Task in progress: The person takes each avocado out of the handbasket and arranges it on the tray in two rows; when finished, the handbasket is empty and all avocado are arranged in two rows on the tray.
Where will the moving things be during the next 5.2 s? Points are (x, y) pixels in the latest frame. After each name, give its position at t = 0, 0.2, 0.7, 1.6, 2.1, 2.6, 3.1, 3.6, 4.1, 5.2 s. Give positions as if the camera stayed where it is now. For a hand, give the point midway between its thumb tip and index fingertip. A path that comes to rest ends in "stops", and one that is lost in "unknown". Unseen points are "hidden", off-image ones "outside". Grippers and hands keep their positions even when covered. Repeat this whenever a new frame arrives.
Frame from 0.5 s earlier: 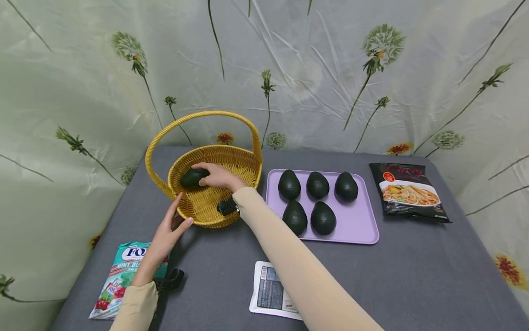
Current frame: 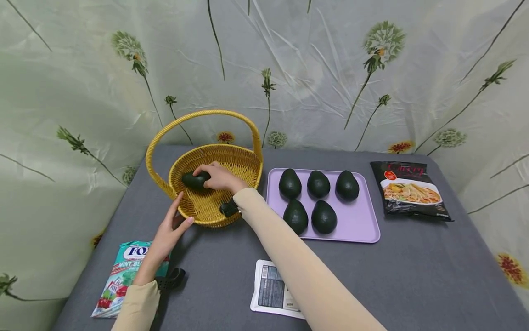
dark green avocado: (196, 181) (196, 181) (198, 185) (198, 194) (200, 197) (221, 177) (283, 176) (346, 198) (354, 220) (354, 221)
right hand: (196, 180) (195, 182) (192, 184) (192, 187) (190, 190) (214, 171) (280, 170) (349, 196) (356, 217) (363, 209)

